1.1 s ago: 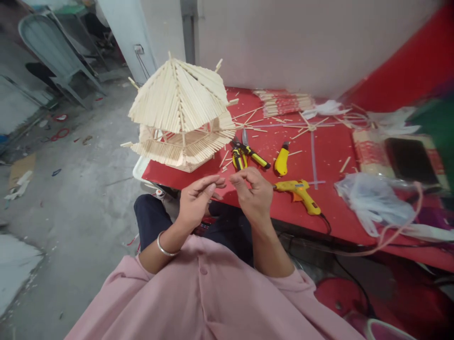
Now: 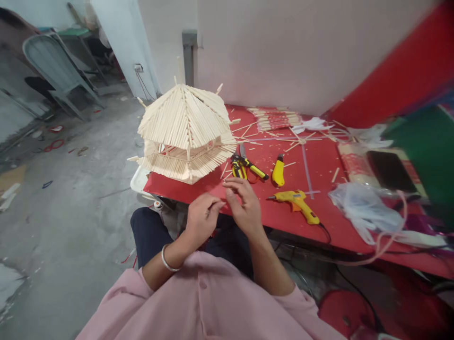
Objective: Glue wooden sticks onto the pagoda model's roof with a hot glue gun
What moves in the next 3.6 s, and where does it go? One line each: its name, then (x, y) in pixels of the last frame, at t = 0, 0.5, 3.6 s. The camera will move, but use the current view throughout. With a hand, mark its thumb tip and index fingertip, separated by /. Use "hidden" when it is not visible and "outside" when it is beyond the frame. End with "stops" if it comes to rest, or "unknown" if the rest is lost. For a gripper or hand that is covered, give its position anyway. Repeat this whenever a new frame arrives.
short wooden stick: (222, 201) (236, 212) hidden
left hand: (223, 200)/(218, 213) (243, 213)/(234, 221) (260, 162)/(259, 168)
right hand: (227, 189)/(222, 187) (234, 184)/(230, 178) unknown

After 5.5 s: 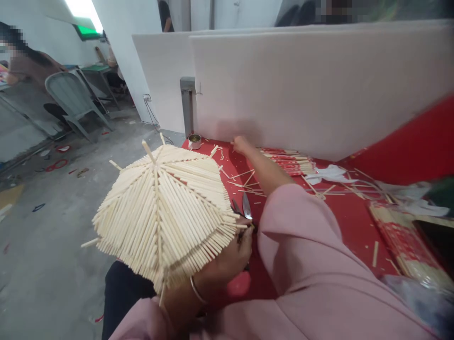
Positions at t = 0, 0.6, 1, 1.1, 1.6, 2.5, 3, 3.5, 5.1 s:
yellow hot glue gun: (327, 309) (327, 309) (327, 309) (327, 309) (327, 309) (327, 309) (327, 309) (327, 309) (320, 303)
scissors with yellow and red handles: (247, 208) (247, 208) (247, 208) (247, 208) (247, 208) (243, 217) (266, 222) outside (239, 282)
short wooden stick: hidden (249, 320) outside outside (221, 328) (222, 295) (218, 298) (208, 339) outside
left hand: (250, 228)/(256, 226) outside/(256, 319) outside outside outside/(218, 313) (228, 317)/(222, 290) (221, 318)/(218, 295) outside outside
right hand: (227, 148)/(230, 144) (268, 323)/(250, 310) outside outside (246, 237)/(253, 227) (245, 210)/(249, 210) (264, 239)/(279, 223) outside/(231, 307) (317, 303)/(325, 287)

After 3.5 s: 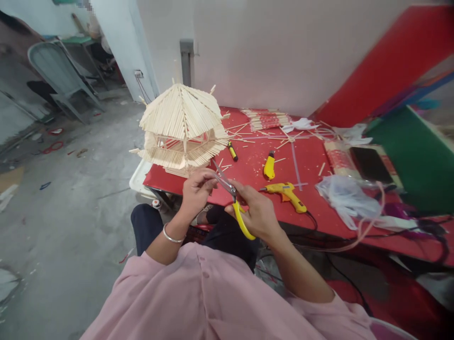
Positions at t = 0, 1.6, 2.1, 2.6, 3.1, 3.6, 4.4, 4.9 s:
yellow hot glue gun: (287, 194) (282, 190) (291, 189) (282, 147) (226, 117) (223, 117) (223, 119) (226, 119)
scissors with yellow and red handles: (238, 205) (232, 182) stops
short wooden stick: (216, 176) (199, 172) (186, 152) (187, 143) stops
left hand: (220, 177)/(217, 183) (199, 171)/(199, 172) (188, 153)/(186, 154) (190, 144)/(188, 148) (190, 143)/(186, 147) (189, 144)/(184, 147) (188, 145)/(183, 146) (188, 143)/(187, 145)
right hand: (225, 205)/(227, 182) (281, 190)/(288, 186) (295, 193)/(296, 194) (264, 166)/(276, 162) (224, 131)/(236, 112) (226, 132)/(232, 114) (227, 133)/(233, 116) (229, 134)/(237, 119)

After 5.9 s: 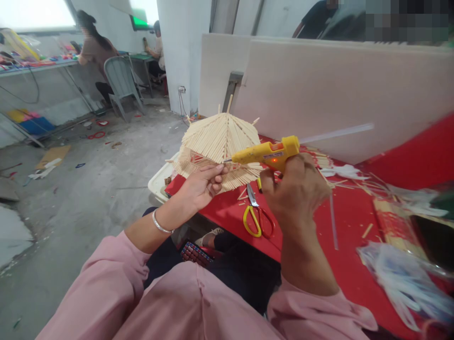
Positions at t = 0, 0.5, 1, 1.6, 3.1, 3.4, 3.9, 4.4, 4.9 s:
yellow hot glue gun: (272, 154) (271, 153) (272, 155) (272, 155) (285, 154) (305, 169) (337, 243) (325, 242) (343, 217)
thin wooden stick: hidden hidden hidden hidden hidden hidden (243, 203) (246, 191) (263, 209)
left hand: (223, 167)/(224, 168) (225, 168)/(223, 167) (225, 168)/(223, 166) (225, 167)/(223, 167) (217, 169)/(215, 168) (211, 185)/(200, 199) (238, 207)/(241, 210) (244, 199)/(243, 202) (269, 211)/(260, 217)
right hand: (267, 168)/(281, 155) (267, 167)/(279, 153) (268, 167)/(278, 155) (268, 168)/(277, 156) (261, 168)/(284, 168) (275, 183)/(308, 189) (326, 249)/(346, 261) (318, 251)/(329, 257) (320, 223)/(342, 231)

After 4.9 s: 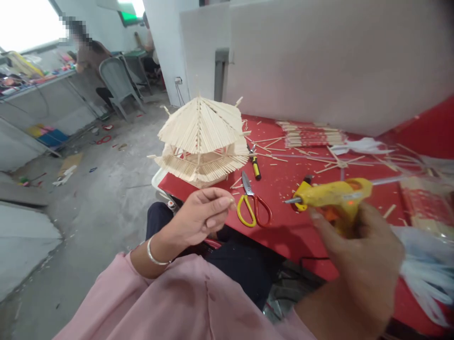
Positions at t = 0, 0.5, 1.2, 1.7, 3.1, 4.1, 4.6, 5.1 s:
yellow hot glue gun: (336, 200) (260, 132) (246, 129) (240, 130) stops
thin wooden stick: (228, 199) (188, 174) (184, 154) (188, 147) (197, 147) stops
left hand: (235, 201)/(231, 207) (187, 175)/(180, 169) (185, 154)/(182, 154) (187, 148)/(186, 144) (193, 147)/(194, 151) (185, 149)/(200, 147) (185, 148)/(198, 147) (190, 148)/(196, 149)
right hand: (309, 210)/(337, 216) (245, 153)/(268, 134) (238, 147)/(257, 126) (242, 147)/(252, 123) (248, 151)/(254, 125) stops

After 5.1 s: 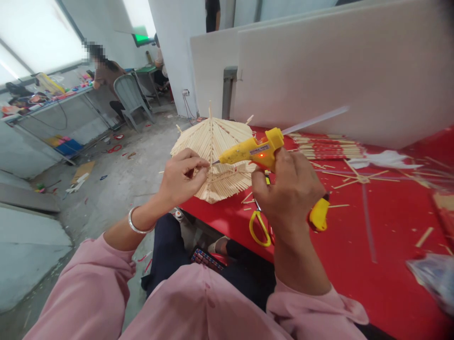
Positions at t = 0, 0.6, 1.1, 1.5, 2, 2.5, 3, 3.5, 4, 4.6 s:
left hand: (203, 167)/(210, 168) (200, 167)/(209, 168) (191, 171)/(199, 170) (192, 179)/(189, 178) (196, 179)/(193, 179) (196, 179)/(200, 179) (194, 179)/(199, 181) (195, 179)/(199, 182) (195, 178)/(198, 184) (194, 179)/(195, 185)
right hand: (264, 170)/(271, 146) (263, 172)/(270, 146) (262, 173)/(269, 149) (263, 172)/(270, 149) (264, 168)/(269, 148) (266, 172)/(264, 152) (266, 170)/(265, 151) (268, 174)/(263, 155) (268, 171)/(264, 150) (269, 164)/(264, 147)

